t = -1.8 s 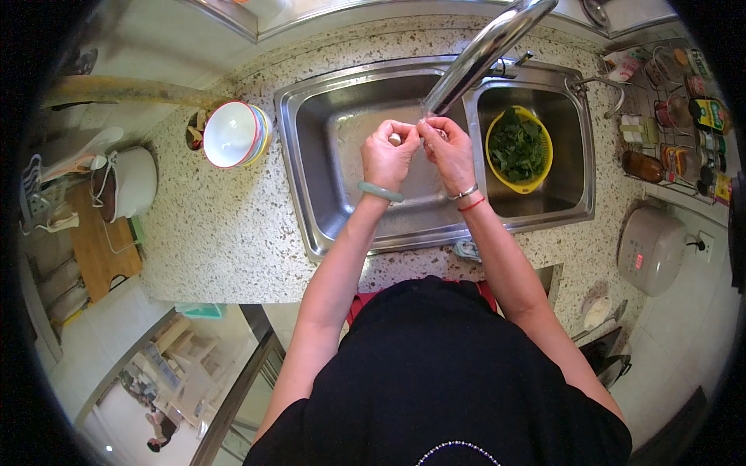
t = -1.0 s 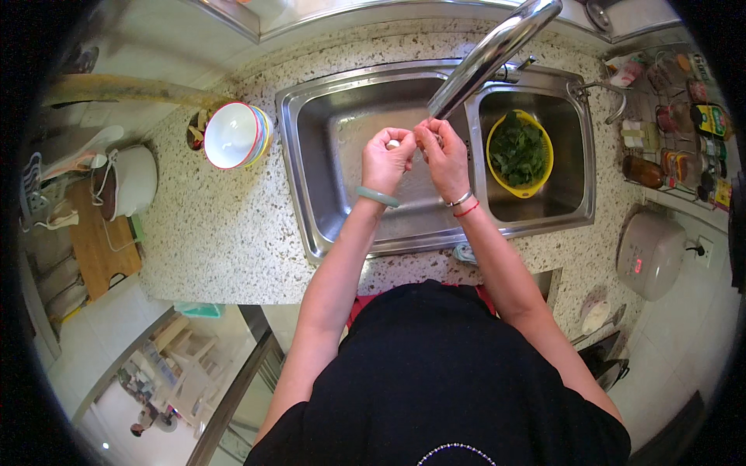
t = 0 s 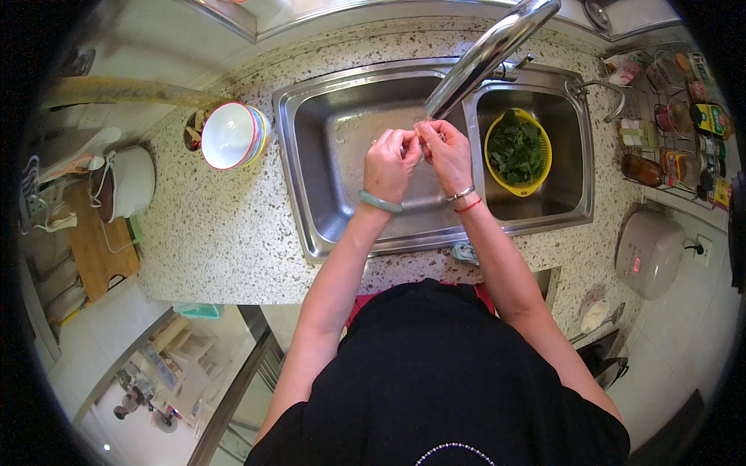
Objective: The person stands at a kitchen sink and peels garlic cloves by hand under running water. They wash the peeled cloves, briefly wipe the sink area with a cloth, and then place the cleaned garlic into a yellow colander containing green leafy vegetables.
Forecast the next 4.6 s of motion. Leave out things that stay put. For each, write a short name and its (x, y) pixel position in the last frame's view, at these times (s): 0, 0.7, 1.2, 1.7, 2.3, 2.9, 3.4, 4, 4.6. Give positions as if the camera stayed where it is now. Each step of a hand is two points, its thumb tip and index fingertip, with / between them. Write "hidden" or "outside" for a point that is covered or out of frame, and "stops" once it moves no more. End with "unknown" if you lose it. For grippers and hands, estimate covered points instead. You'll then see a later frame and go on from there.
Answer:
bunch of garlic skins: (442, 136) (436, 137) (445, 135) (447, 137) (450, 140) (454, 142) (425, 136) (419, 151) hidden
garlic clove: (387, 144) (384, 142) (393, 140) (395, 136) (398, 131) (374, 176) (360, 204) stops
garlic clove: (417, 130) (408, 132) (417, 132) (417, 128) (423, 121) (412, 141) hidden hidden (349, 188)
left hand: (417, 140)/(412, 141) (407, 130)/(406, 134) (413, 129)/(411, 132) (409, 118)/(414, 120) (420, 124)/(421, 123) (413, 120)/(427, 117) (373, 162)/(378, 154) (380, 200)/(378, 200) (393, 140)/(418, 135)
right hand: (423, 124)/(419, 133) (417, 134)/(413, 132) (424, 129)/(423, 128) (421, 135)/(422, 135) (429, 114)/(423, 119) (459, 112)/(447, 121) (425, 110)/(417, 121) (431, 130)/(415, 132) (401, 153)/(395, 143)

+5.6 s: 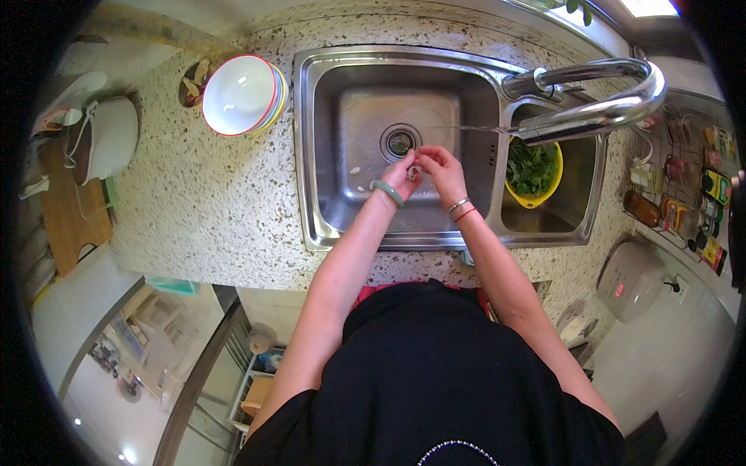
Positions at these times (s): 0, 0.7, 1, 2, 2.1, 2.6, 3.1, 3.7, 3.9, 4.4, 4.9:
bunch of garlic skins: (413, 172) (415, 153) (401, 173) hidden hidden hidden hidden hidden hidden hidden hidden
left hand: (413, 149)/(420, 150) (417, 139)/(425, 132) (401, 154)/(407, 152) (393, 162)/(395, 158) (394, 163)/(396, 159) (411, 149)/(412, 144) (393, 161)/(395, 156) (388, 158)/(394, 156) (388, 159)/(393, 157) (381, 152)/(388, 159) (386, 151)/(390, 147)
right hand: (426, 154)/(423, 148) (455, 119)/(443, 112) (422, 152)/(415, 148) (404, 167)/(406, 156) (403, 167)/(404, 156) (437, 121)/(433, 124) (410, 162)/(406, 153) (406, 168)/(401, 160) (409, 167)/(403, 159) (411, 164)/(407, 161) (418, 160)/(415, 157)

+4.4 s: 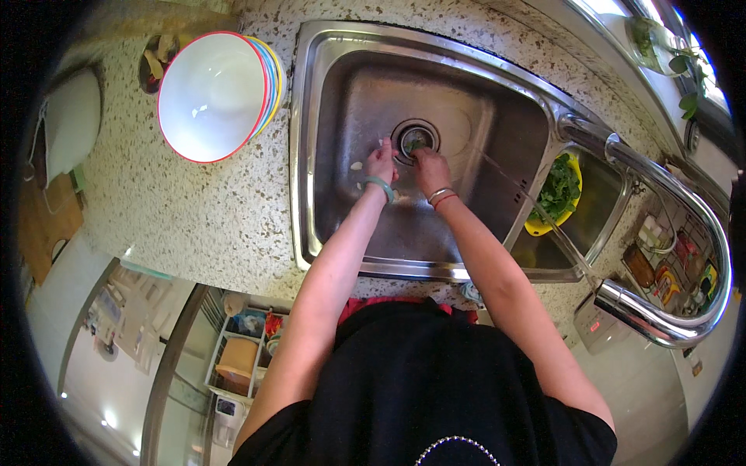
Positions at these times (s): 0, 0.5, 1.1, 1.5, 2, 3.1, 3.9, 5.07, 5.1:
round metal sink strainer: (416, 141) (427, 146) (457, 186) (457, 189) (470, 222) (463, 256) (190, 315) (153, 289) (153, 287)
bunch of garlic skins: hidden hidden hidden hidden hidden (439, 221) hidden (161, 259) (160, 257)
left hand: (388, 142)/(394, 152) (395, 146)/(400, 141) (435, 158)/(424, 177) (441, 168)/(433, 182) (446, 196)/(434, 177) (447, 223)/(440, 207) (195, 287)/(187, 278) (164, 262)/(164, 255) (164, 259)/(163, 252)
right hand: (420, 161)/(415, 156) (431, 164)/(428, 160) (453, 198)/(449, 192) (479, 209)/(496, 191) (487, 206)/(467, 188) (481, 236)/(460, 210) (199, 291)/(191, 284) (157, 269)/(162, 265) (157, 267)/(163, 263)

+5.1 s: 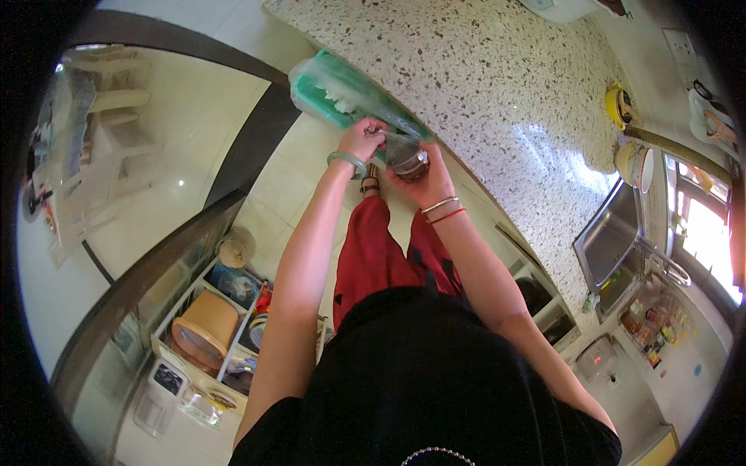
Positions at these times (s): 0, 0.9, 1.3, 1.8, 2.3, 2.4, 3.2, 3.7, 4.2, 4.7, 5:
round metal sink strainer: (406, 156) (392, 147) (393, 147) (395, 149) (392, 146) (390, 145) (389, 146) (400, 152) (498, 194) (527, 226) (519, 217)
left hand: (382, 138)/(386, 131) (376, 113)/(377, 103) (378, 124)/(379, 118) (367, 118)/(370, 113) (363, 118)/(373, 101) (361, 118)/(372, 98) (366, 118)/(368, 106) (400, 146)/(400, 129) (496, 195)/(508, 167) (536, 228)/(540, 223) (530, 222)/(531, 217)
right hand: (422, 141)/(406, 142) (408, 132)/(398, 135) (410, 135)/(400, 136) (412, 140)/(403, 140) (410, 137)/(397, 136) (408, 136)/(395, 135) (413, 139)/(398, 136) (427, 146)/(414, 142) (505, 202)/(509, 183) (526, 233)/(533, 218) (519, 226)/(525, 210)

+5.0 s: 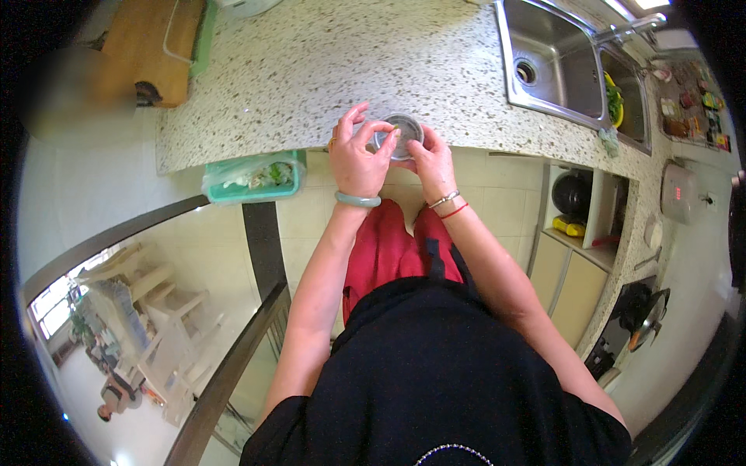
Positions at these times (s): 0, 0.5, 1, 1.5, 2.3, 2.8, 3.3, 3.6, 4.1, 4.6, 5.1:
round metal sink strainer: (400, 136) (311, 159) (396, 129) (567, 139) (545, 78) (527, 77) (527, 75) (530, 69) stops
left hand: (391, 133)/(384, 128) (272, 184)/(264, 178) (370, 119)/(368, 122) (553, 131)/(548, 127) (535, 81)/(533, 77) (518, 78)/(517, 76) (518, 76)/(516, 73) (523, 73)/(520, 73) (570, 54)/(564, 41) (559, 54)/(544, 48) (556, 56)/(546, 46)
right hand: (408, 142)/(406, 125) (329, 159)/(325, 146) (409, 133)/(406, 118) (560, 144)/(561, 131) (547, 90)/(544, 86) (529, 92)/(525, 91) (530, 93)/(526, 92) (547, 80)/(538, 80) (577, 46)/(565, 45) (577, 51)/(559, 46) (561, 45)/(549, 42)

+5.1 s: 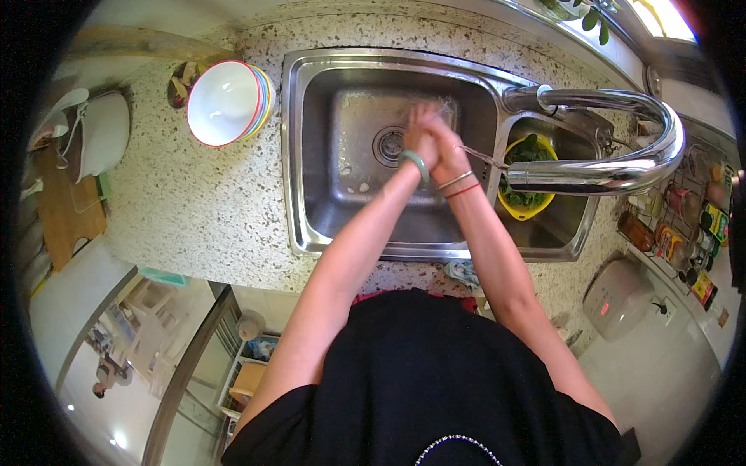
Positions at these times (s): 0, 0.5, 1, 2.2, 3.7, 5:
blue-grey dishcloth: (462, 273) (462, 273) (462, 273) (462, 273) (462, 273) (463, 253)
left hand: (438, 122)/(430, 103) (444, 136)/(448, 120) (464, 128)/(455, 110) (423, 125)/(420, 113) (421, 184)/(414, 172) (450, 252)/(461, 231)
right hand: (427, 122)/(424, 106) (446, 108)/(431, 111) (476, 119)/(445, 110) (463, 97)/(438, 91) (432, 192)/(430, 171) (458, 250)/(463, 237)

